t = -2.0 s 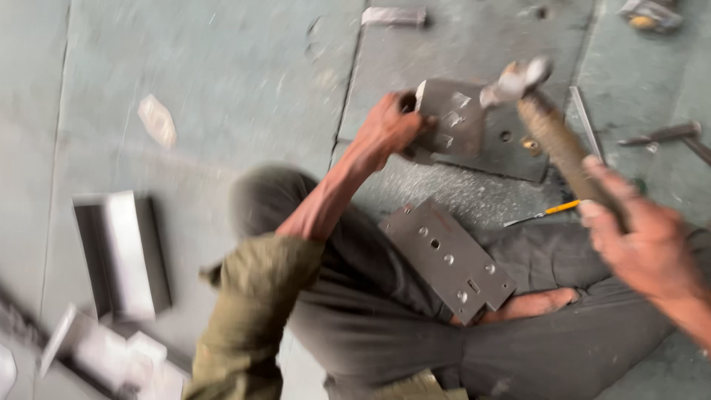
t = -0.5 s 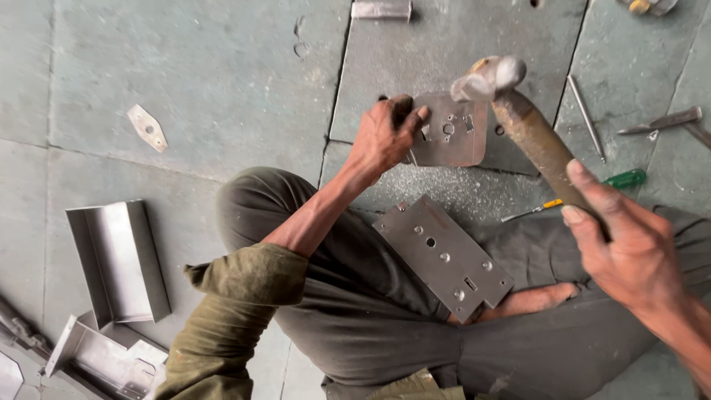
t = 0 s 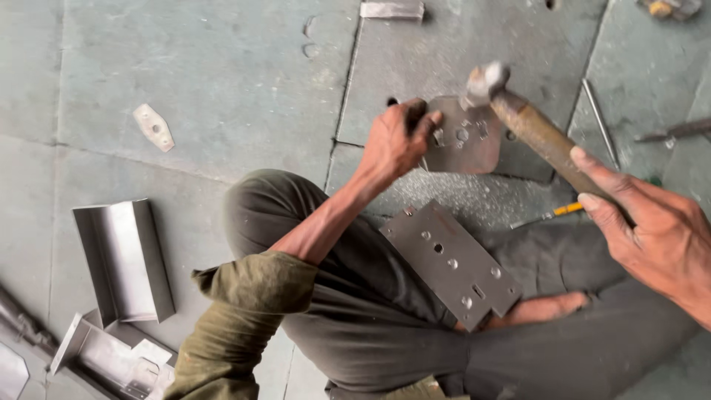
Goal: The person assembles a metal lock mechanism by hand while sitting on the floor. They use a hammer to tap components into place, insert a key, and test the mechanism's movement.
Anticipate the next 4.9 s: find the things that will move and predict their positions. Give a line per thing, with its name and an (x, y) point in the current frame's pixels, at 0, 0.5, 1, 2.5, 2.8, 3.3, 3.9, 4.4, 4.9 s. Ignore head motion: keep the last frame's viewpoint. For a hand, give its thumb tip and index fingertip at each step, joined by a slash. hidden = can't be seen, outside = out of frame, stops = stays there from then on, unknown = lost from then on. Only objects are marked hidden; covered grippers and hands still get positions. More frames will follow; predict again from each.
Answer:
ball-peen hammer with wooden handle: (542, 139) (527, 140) (525, 138) (609, 142) (558, 157) (536, 129) (563, 155) (544, 158) (544, 158)
rounded steel lock plate with slots: (462, 136) (460, 121) (465, 114) (468, 115) (476, 126) (473, 126) (456, 85) (419, 144) (476, 180)
small brass lock cam: (537, 116) (537, 116) (537, 116) (537, 116) (537, 116) (537, 116) (537, 116) (577, 118) (472, 178)
left hand: (437, 101)/(426, 118) (436, 100)/(427, 115) (436, 102)/(425, 109) (438, 124)/(433, 117) (421, 149)/(456, 126) (455, 175)/(454, 80) (451, 144)/(417, 68) (423, 142)/(413, 110) (445, 139)/(465, 157)
right hand: (577, 201)/(574, 150) (575, 202)/(567, 155) (585, 194)/(581, 154) (633, 202)/(641, 151) (590, 235)/(593, 185) (578, 209)/(572, 164) (571, 186)/(568, 164) (549, 139)/(551, 121) (491, 192)/(491, 170)

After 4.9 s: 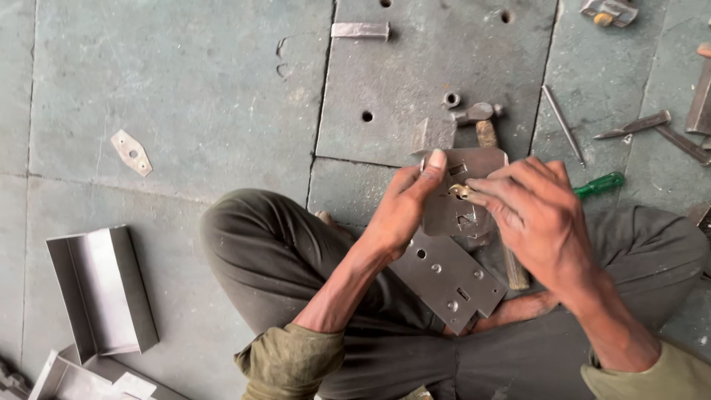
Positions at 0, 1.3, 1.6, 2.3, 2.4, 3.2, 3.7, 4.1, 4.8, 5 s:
ball-peen hammer with wooden handle: (494, 167) (494, 167) (494, 167) (494, 167) (494, 167) (494, 167) (494, 167) (533, 157) (474, 122) (480, 126)
rounded steel lock plate with slots: (461, 193) (453, 169) (476, 170) (484, 169) (484, 170) (503, 226) (418, 117) (429, 130) (438, 127) (435, 133)
small brass lock cam: (461, 192) (457, 170) (479, 169) (487, 171) (487, 173) (495, 225) (415, 117) (427, 128) (436, 126) (432, 132)
left hand: (431, 158)/(449, 173) (435, 162)/(437, 157) (458, 164)/(468, 162) (474, 174)/(479, 163) (475, 174)/(478, 160) (494, 210)/(502, 209) (405, 101)/(392, 98) (425, 114)/(413, 119) (430, 111)/(424, 116) (430, 110)/(426, 118)
right hand: (476, 204)/(474, 184) outside unknown

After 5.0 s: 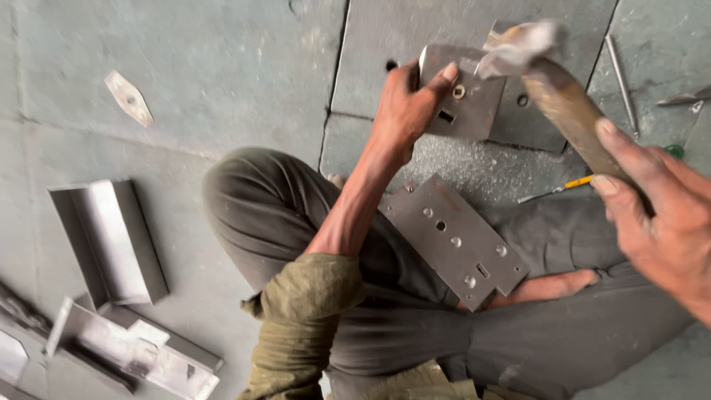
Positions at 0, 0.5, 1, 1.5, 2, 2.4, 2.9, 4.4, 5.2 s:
ball-peen hammer with wooden handle: (574, 117) (559, 134) (597, 55) (554, 81) (544, 113) (581, 96) (560, 88) (558, 126) (606, 110)
rounded steel lock plate with slots: (461, 92) (462, 91) (472, 80) (476, 89) (473, 88) (473, 99) stops
small brass lock cam: (459, 91) (457, 91) (467, 77) (467, 85) (467, 92) (467, 98) hidden hidden (463, 101)
left hand: (459, 62)/(452, 72) (460, 48)/(448, 59) (468, 52)/(452, 62) (471, 51)/(456, 60) (467, 54)/(451, 62) (470, 61)/(449, 70) (466, 52)/(449, 61) (470, 59)/(457, 65) (468, 59)/(454, 65)
right hand: (594, 177)/(595, 124) (586, 196)/(591, 148) (588, 171)/(583, 118) (593, 178)/(585, 133) (593, 205)/(582, 163) (589, 181)/(586, 132) (582, 180)/(570, 133) (607, 208)/(600, 166) (602, 212)/(599, 171)

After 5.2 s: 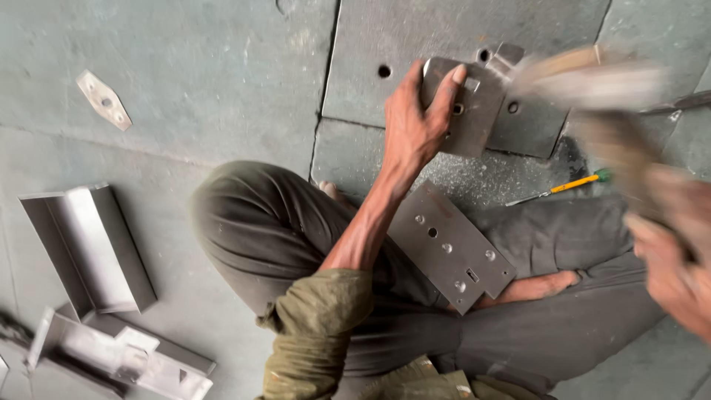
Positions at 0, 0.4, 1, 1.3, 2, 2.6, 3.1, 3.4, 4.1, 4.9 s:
ball-peen hammer with wooden handle: (617, 144) (676, 159) (591, 125) (614, 129) (616, 112) hidden hidden (638, 217) (673, 359) (510, 386)
rounded steel lock plate with slots: (464, 108) (468, 107) (458, 113) (463, 106) (468, 109) (461, 114) (457, 119) (450, 131) (450, 104) (363, 254)
small brass lock cam: (458, 109) (461, 109) (452, 114) (457, 106) (461, 110) (459, 115) (457, 119) (454, 132) (450, 107) (361, 262)
thin pointed steel rod: (616, 100) (616, 100) (616, 100) (616, 100) (616, 100) (616, 100) (616, 100) (616, 100) (616, 100) (449, 216)
left hand: (461, 68)/(447, 72) (464, 72)/(450, 80) (459, 71)/(444, 76) (460, 71)/(446, 77) (464, 73)/(445, 83) (416, 120)/(461, 101) (445, 107)/(423, 98) (452, 106)/(430, 96) (446, 110)/(438, 84) (331, 275)/(345, 245)
right hand: (601, 218)/(597, 177) (591, 214)/(590, 171) (589, 214)/(583, 174) (598, 215)/(591, 176) (598, 210)/(593, 180) (576, 227)/(586, 177) (579, 236)/(586, 185) (577, 218)/(572, 168) (583, 208)/(574, 191) (564, 149)/(552, 139)

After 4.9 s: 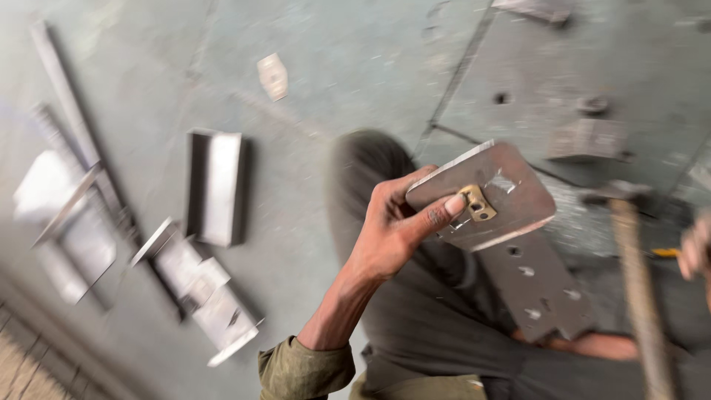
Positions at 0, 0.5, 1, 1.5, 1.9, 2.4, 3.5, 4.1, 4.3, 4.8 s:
rounded steel lock plate with slots: (481, 197) (360, 212) (340, 205) (356, 209) (364, 219) (354, 224) (364, 232) (361, 232) (380, 221) (385, 233)
small brass lock cam: (477, 203) (359, 216) (339, 205) (355, 209) (363, 217) hidden hidden hidden (384, 224) (389, 232)
thin pointed steel rod: (570, 189) (428, 213) (474, 191) (411, 223) (385, 220) (383, 239) (407, 230) (405, 253) (419, 231) (500, 259)
left hand: (454, 201)/(462, 191) (346, 200)/(346, 215) (352, 212)/(315, 186) (365, 221)/(335, 197) (368, 228)/(354, 209) (369, 232)/(361, 203) (380, 250)/(370, 230) (377, 247)/(371, 214) (383, 237)/(381, 211) (394, 238)/(391, 215)
right hand: (669, 201)/(656, 190) (427, 215)/(413, 207) (477, 225)/(471, 185) (440, 238)/(428, 217) (433, 242)/(418, 227) (413, 244)/(404, 227) (433, 224)/(436, 215) (430, 247)/(419, 231) (420, 244)/(418, 226) (486, 262)/(473, 241)

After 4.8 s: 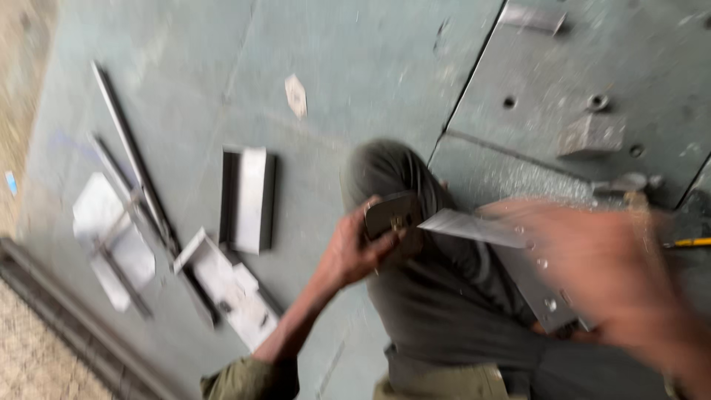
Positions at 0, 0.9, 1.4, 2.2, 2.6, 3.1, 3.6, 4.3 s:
rounded steel lock plate with slots: (393, 226) (565, 219) (640, 224) (634, 216) (639, 217) (638, 213) (549, 105) (540, 123)
small brass lock cam: (397, 224) (564, 219) (640, 225) (636, 218) (643, 223) (584, 158) (541, 110) (539, 123)
thin pointed steel rod: (489, 231) outside stops
left hand: (401, 229)/(397, 209) (560, 221)/(551, 203) (628, 240)/(631, 218) (622, 235)/(627, 210) (627, 236)/(632, 210) (606, 249)/(621, 200) (533, 145)/(573, 107) (542, 84)/(509, 85)
right hand: (485, 241)/(471, 223) outside outside (691, 226)/(696, 214) (651, 220)/(689, 197) (654, 213)/(697, 185) (670, 185)/(671, 162) (575, 120)/(577, 111)

